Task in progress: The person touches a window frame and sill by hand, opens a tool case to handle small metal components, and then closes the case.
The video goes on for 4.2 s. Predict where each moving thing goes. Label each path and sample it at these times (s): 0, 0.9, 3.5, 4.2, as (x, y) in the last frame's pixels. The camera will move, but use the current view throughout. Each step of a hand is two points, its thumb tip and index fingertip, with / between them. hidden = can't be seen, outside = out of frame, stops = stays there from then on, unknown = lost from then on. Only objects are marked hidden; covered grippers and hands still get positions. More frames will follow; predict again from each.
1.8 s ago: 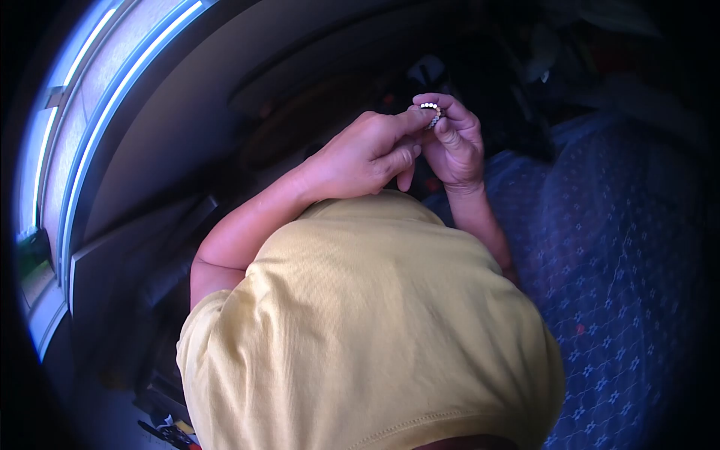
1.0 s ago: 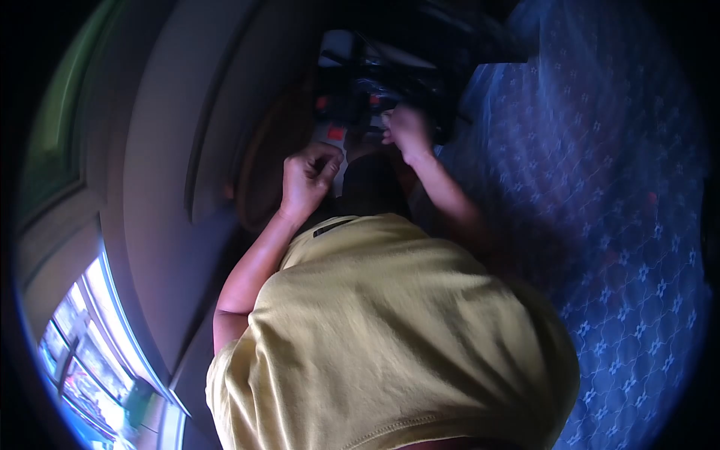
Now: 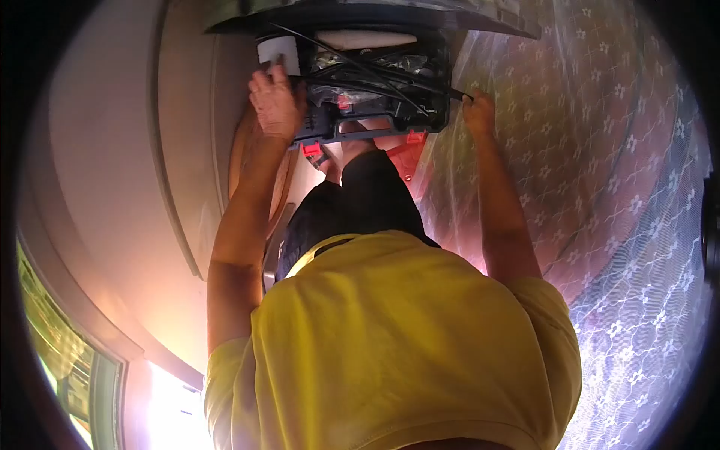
dark gray tool case with red latches: (360, 77) (357, 77) (245, 252) (292, 278)
black cordless pressure washer gun: hidden hidden (172, 172) (564, 406)
black hose: (382, 77) (364, 72) (251, 254) hidden
left hand: (303, 85)/(289, 67) (291, 55)/(260, 45) (252, 254)/(253, 244) (187, 264)/(120, 239)
right hand: (466, 94)/(472, 89) (434, 94)/(447, 80) (89, 165)/(94, 141) (465, 351)/(496, 368)

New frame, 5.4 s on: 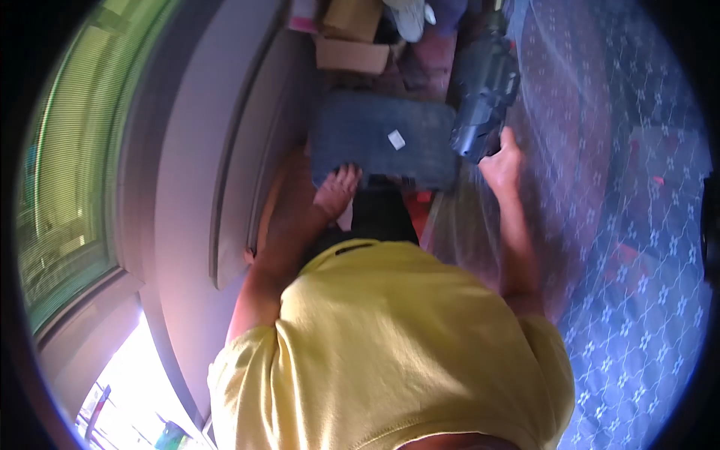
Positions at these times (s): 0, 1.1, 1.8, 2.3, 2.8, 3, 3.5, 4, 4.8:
dark gray tool case with red latches: (385, 139) (346, 150) (363, 176) (376, 166) (389, 163) (394, 162) (387, 155) (377, 147) (377, 151)
left hand: (349, 191)/(358, 171) (318, 198)/(320, 181) (309, 201)/(314, 202) (340, 195)/(337, 195) (354, 189)/(353, 191) (358, 186)/(358, 188) (356, 189)/(358, 188) (344, 185)/(340, 183) (342, 185)/(342, 188)
right hand: (478, 141)/(496, 139) (289, 67)/(295, 38) (400, 214)/(401, 222) (432, 202)/(422, 205) (439, 193)/(434, 193) (441, 188)/(438, 187) (433, 170)/(448, 165) (414, 166)/(430, 153) (410, 202)/(410, 201)

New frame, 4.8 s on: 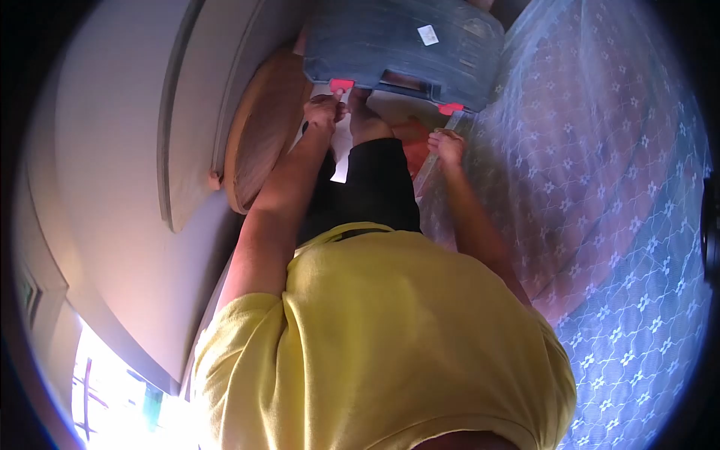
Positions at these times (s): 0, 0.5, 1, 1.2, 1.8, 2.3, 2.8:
dark gray tool case with red latches: (403, 49) (435, 16) outside outside outside outside outside
left hand: (342, 92)/(340, 96) (359, 57)/(367, 59) outside unknown
right hand: (436, 129)/(435, 128) (489, 80)/(469, 89) (526, 66)/(496, 82) (502, 48)/(465, 61) (494, 8)/(482, 22) (497, 1)/(480, 13) (505, 60)/(502, 62)

